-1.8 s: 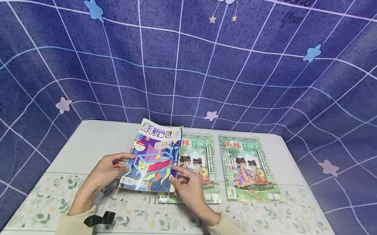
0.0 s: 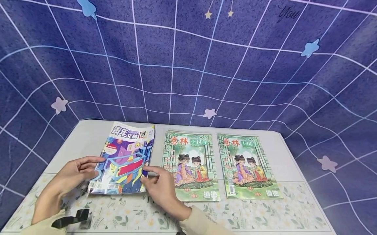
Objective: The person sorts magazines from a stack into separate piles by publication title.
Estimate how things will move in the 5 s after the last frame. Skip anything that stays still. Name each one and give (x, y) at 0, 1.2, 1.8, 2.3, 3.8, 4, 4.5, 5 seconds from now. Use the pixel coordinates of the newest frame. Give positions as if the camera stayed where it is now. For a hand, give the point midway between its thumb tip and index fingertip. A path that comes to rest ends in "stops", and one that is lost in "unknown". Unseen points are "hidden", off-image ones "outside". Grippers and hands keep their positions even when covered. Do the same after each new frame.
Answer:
left hand: (99, 166) (98, 167) (94, 163) (94, 162) (121, 153) (126, 154) (139, 158) (148, 159)
right hand: (137, 173) (137, 176) (136, 179) (136, 181) (156, 167) (160, 168) (170, 167) (183, 165)

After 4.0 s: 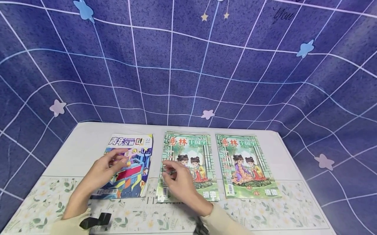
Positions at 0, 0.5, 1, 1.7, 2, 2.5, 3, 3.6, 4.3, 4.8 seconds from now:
left hand: (125, 155) (138, 159) (147, 160) (151, 161) (153, 163) (154, 163) (156, 165) (158, 166) stops
right hand: (159, 169) (169, 168) (182, 166) (196, 167) (202, 168) (208, 167) stops

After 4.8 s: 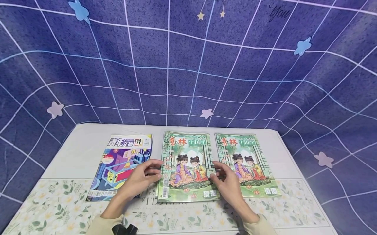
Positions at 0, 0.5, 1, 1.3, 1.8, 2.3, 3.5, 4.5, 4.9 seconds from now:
green magazine with two cartoon girls: (188, 166) (188, 166) (188, 166) (188, 166) (188, 165) (188, 166) (189, 164) (194, 162) (198, 161)
left hand: (159, 169) (161, 169) (161, 172) (161, 172) (162, 171) (162, 172) (162, 170) (167, 168) (171, 169)
right hand: (207, 169) (207, 170) (205, 172) (205, 173) (205, 172) (204, 173) (205, 172) (212, 170) (217, 169)

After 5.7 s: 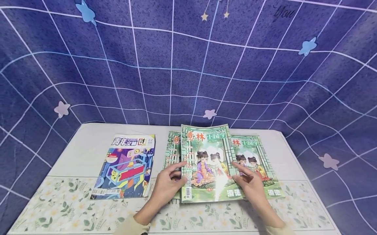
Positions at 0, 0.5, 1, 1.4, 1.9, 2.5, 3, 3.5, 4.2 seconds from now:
green magazine with two cartoon girls: (209, 163) (216, 163) (224, 165) (229, 166) (234, 168) (239, 171) (244, 174) (247, 178) (250, 177)
left hand: (183, 170) (191, 172) (200, 173) (205, 174) (211, 176) (216, 180) (219, 182) (221, 184) (225, 183)
right hand: (228, 169) (236, 171) (245, 171) (251, 172) (256, 174) (261, 177) (265, 181) (266, 184) (270, 184)

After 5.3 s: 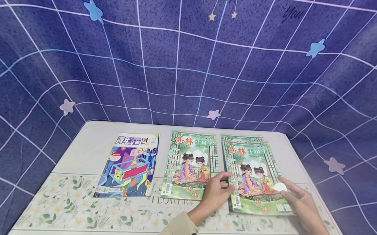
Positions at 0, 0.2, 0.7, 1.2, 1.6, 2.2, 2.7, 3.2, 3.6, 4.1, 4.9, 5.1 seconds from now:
green magazine with two cartoon girls: (256, 178) (257, 175) (258, 172) (256, 168) (254, 167) stops
left hand: (231, 181) (231, 180) (233, 180) (234, 178) (236, 178) (235, 178) (234, 179) (232, 177) (228, 175) (222, 174) (208, 171) (203, 171)
right hand: (277, 182) (278, 181) (281, 176) (280, 171) (280, 170) (280, 172) (277, 174) (280, 172) (281, 172) (277, 170) (264, 170) (260, 170)

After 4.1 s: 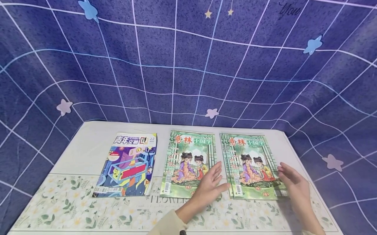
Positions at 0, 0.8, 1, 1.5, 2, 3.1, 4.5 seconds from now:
left hand: (221, 172) (207, 170) (201, 170) (188, 167) (175, 163) (160, 161) (161, 163)
right hand: (276, 168) (263, 168) (259, 169) (249, 169) (237, 168) (224, 170) (215, 173)

